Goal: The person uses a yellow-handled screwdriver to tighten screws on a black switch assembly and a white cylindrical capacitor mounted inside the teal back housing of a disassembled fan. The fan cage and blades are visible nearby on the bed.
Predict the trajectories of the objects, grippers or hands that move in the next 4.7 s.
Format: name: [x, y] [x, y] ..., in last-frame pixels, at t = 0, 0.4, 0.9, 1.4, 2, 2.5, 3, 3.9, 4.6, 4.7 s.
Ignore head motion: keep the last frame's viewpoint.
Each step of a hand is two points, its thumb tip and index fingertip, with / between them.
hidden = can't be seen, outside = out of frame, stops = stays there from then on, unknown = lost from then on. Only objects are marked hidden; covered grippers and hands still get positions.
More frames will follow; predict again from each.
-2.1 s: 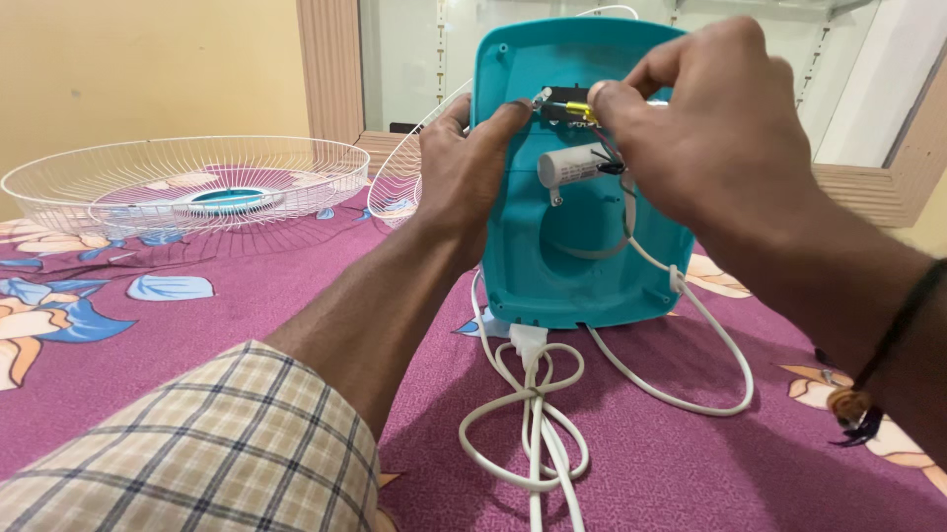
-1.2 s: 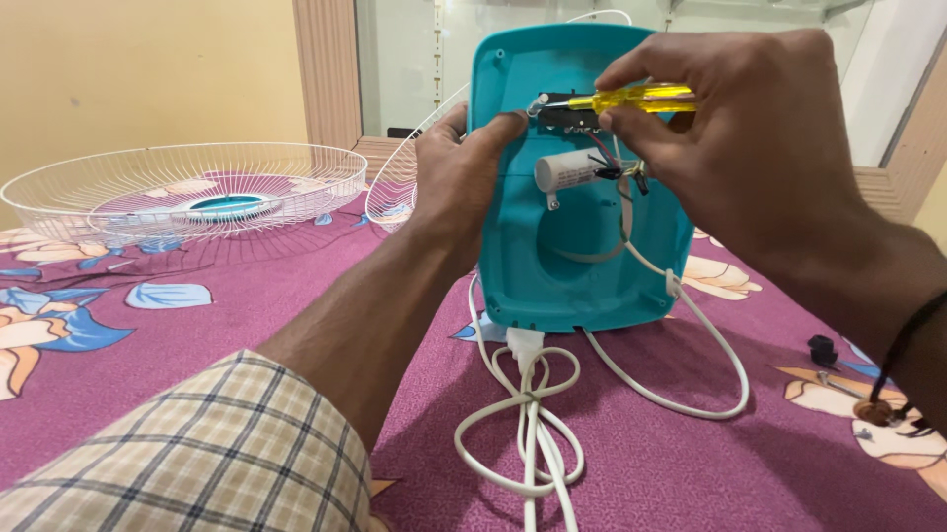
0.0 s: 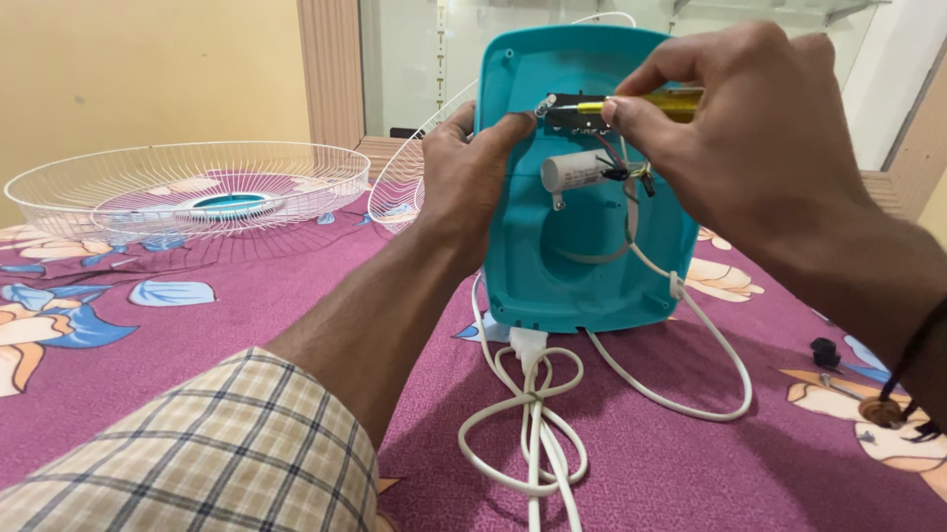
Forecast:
yellow-handled screwdriver: [621, 106] [585, 107] [592, 124] [631, 101] [632, 101] [626, 104] [593, 112] [609, 132] [633, 101] [633, 100]
right hand: [608, 100]/[620, 87] [597, 97]/[612, 113] [595, 103]/[592, 148] [651, 87]/[648, 116] [617, 113]/[618, 91] [610, 108]/[612, 94] [605, 105]/[617, 103] [627, 104]/[608, 163] [615, 107]/[620, 89] [613, 102]/[619, 85]

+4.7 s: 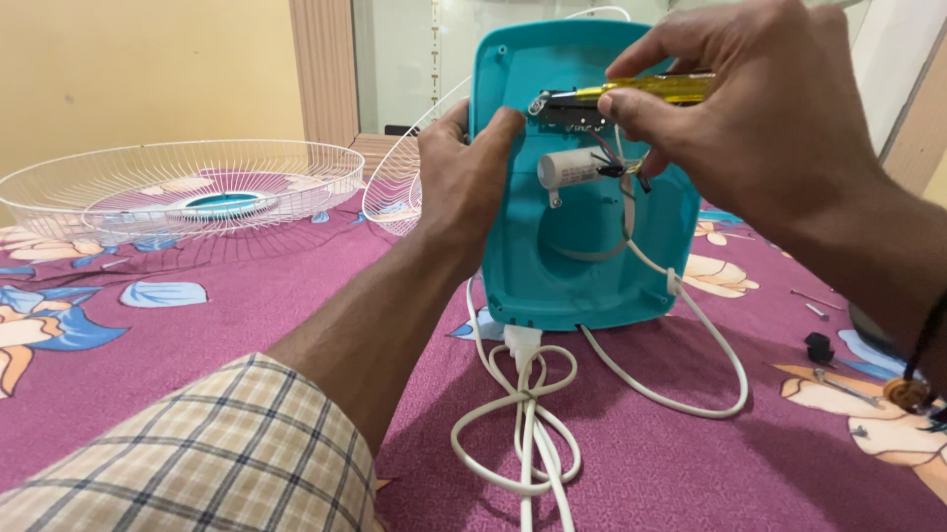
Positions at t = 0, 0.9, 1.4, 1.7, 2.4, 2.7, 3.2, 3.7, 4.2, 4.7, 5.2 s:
yellow-handled screwdriver: [627, 92] [618, 99] [600, 101] [589, 110] [611, 126] [645, 105] [625, 96] [612, 104] [586, 108] [582, 125] [607, 138]
left hand: [516, 116]/[526, 116] [520, 112]/[528, 112] [516, 130]/[528, 114] [506, 148]/[524, 110] [511, 138]/[523, 103] [520, 103]/[527, 110] [515, 112]/[516, 114] [519, 115]/[522, 112] [511, 133]/[518, 111] [509, 138]/[512, 108] [526, 116]/[523, 115]
right hand: [607, 94]/[613, 76] [599, 102]/[600, 92] [602, 93]/[615, 88] [598, 95]/[617, 105] [622, 96]/[609, 139] [656, 76]/[636, 123] [605, 104]/[620, 79] [605, 114]/[607, 97] [600, 101]/[614, 103] [591, 113]/[587, 166] [621, 112]/[593, 166]

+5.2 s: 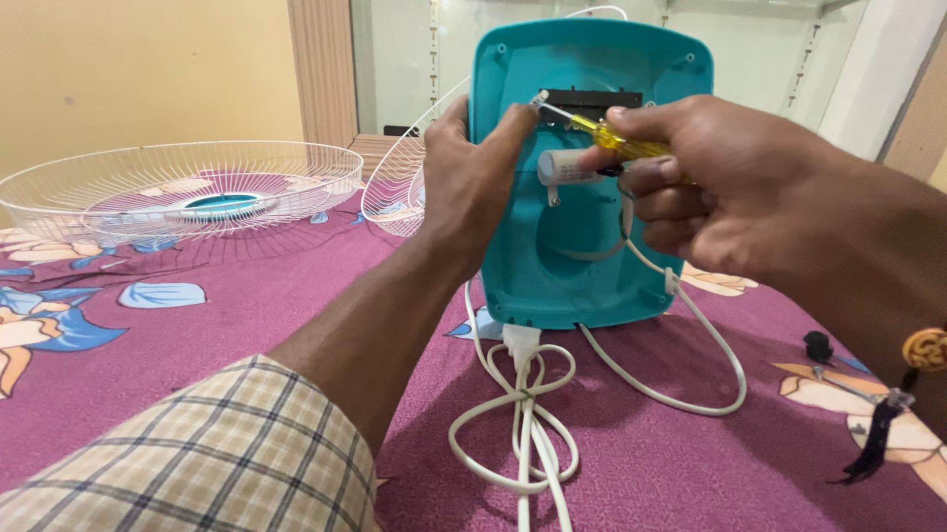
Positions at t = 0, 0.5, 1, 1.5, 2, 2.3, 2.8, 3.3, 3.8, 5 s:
yellow-handled screwdriver: [607, 137] [655, 111] [607, 114] [604, 116] [586, 119] [587, 128] [606, 136] [635, 102] [619, 108] [597, 112]
left hand: [526, 115]/[523, 114] [527, 115]/[524, 114] [527, 110]/[527, 108] [527, 112]/[524, 109] [516, 130]/[522, 118] [513, 133]/[520, 116] [519, 120]/[522, 120] [523, 120]/[519, 111] [523, 116]/[516, 105] [523, 122]/[503, 96]
right hand: [621, 111]/[593, 166] [665, 90]/[639, 137] [593, 116]/[588, 95] [602, 120]/[598, 113] [600, 111]/[609, 136] [591, 106]/[577, 154] [618, 111]/[575, 163] [634, 104]/[635, 98] [610, 104]/[605, 101] [604, 87]/[612, 134]

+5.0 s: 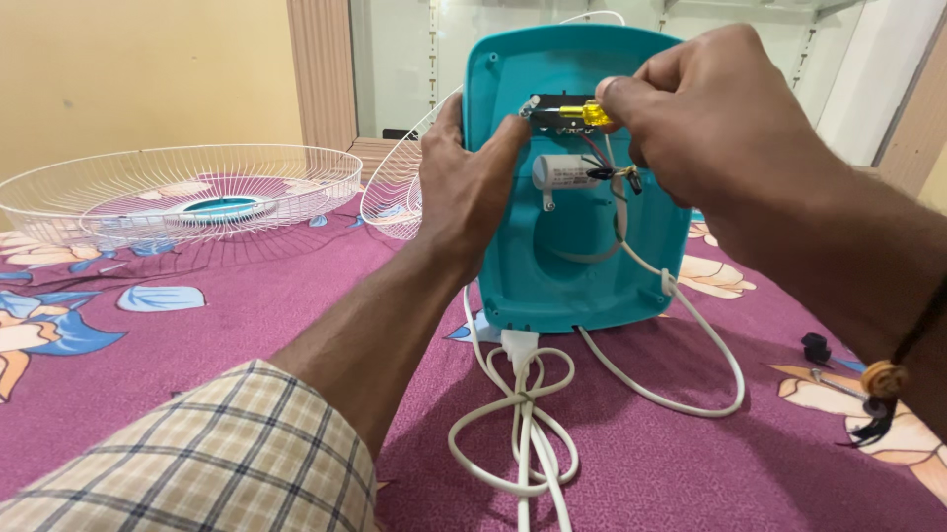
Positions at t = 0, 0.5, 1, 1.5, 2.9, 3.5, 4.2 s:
yellow-handled screwdriver: [595, 114] [609, 123] [682, 104] [693, 150] [600, 252] [590, 253] [586, 249]
white cylindrical capacitor: [564, 171] [564, 171] [564, 171] [564, 171] [542, 183] [530, 183] [517, 176]
teal fan housing: [580, 180] [576, 176] [574, 181] [566, 187] [558, 188] stops
left hand: [521, 124]/[502, 98] [521, 118]/[504, 106] [492, 131]/[488, 113] [500, 133]/[489, 141] [508, 196]/[513, 160] [520, 194]/[507, 170] [501, 195]/[492, 179]
right hand: [601, 88]/[610, 136] [628, 108]/[621, 161] [713, 93]/[687, 139] [707, 156]/[691, 172] [601, 258]/[594, 249] [595, 259]/[587, 254] [588, 250]/[585, 250]

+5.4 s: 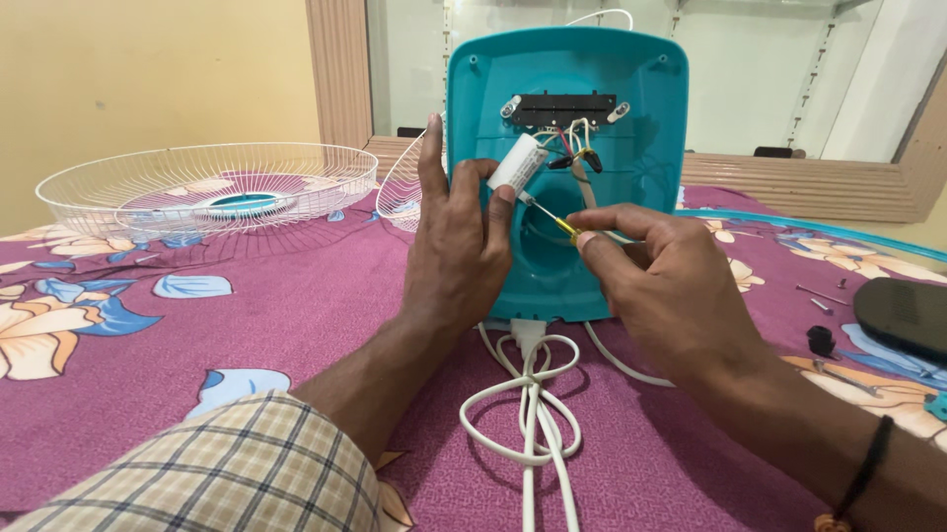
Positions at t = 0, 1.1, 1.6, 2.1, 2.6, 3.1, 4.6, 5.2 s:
yellow-handled screwdriver: [580, 235] [568, 231] [556, 235] [579, 241] [584, 253] [565, 230] [588, 231] [581, 238]
right hand: [583, 241]/[568, 228] [569, 239]/[572, 234] [552, 238]/[550, 240] [578, 229]/[572, 221] [576, 235]/[588, 249] [571, 233]/[570, 228] [576, 240]/[586, 231] [571, 241]/[573, 230]

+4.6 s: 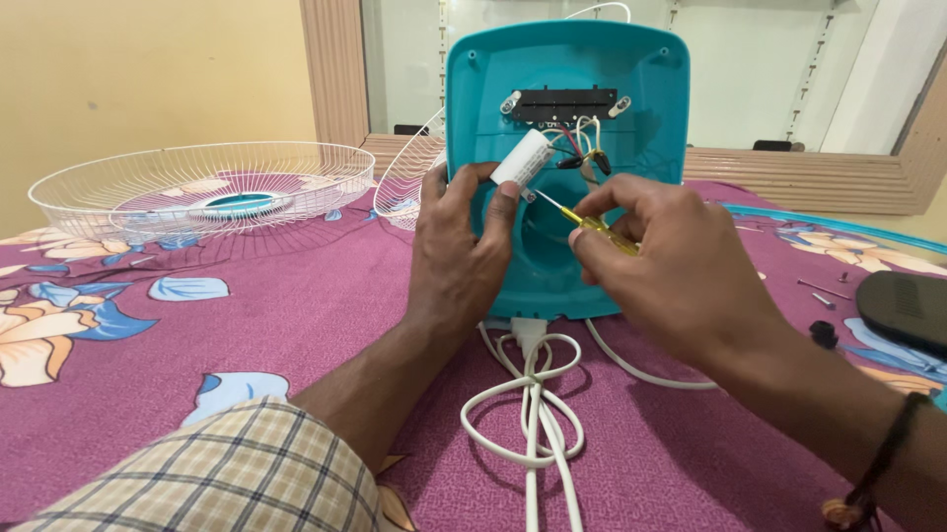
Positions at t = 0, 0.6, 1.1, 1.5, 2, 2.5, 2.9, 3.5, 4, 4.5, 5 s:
yellow-handled screwdriver: [587, 225] [581, 233] [561, 221] [552, 224] [585, 232] [586, 231] [584, 227] stops
right hand: [575, 235]/[585, 225] [571, 236]/[573, 224] [559, 222]/[565, 221] [555, 223]/[537, 243] [602, 219]/[584, 233] [579, 239]/[581, 241] [578, 228]/[574, 207] [578, 228]/[576, 215] [575, 230]/[573, 217] [579, 229]/[576, 219] [587, 223]/[568, 200]

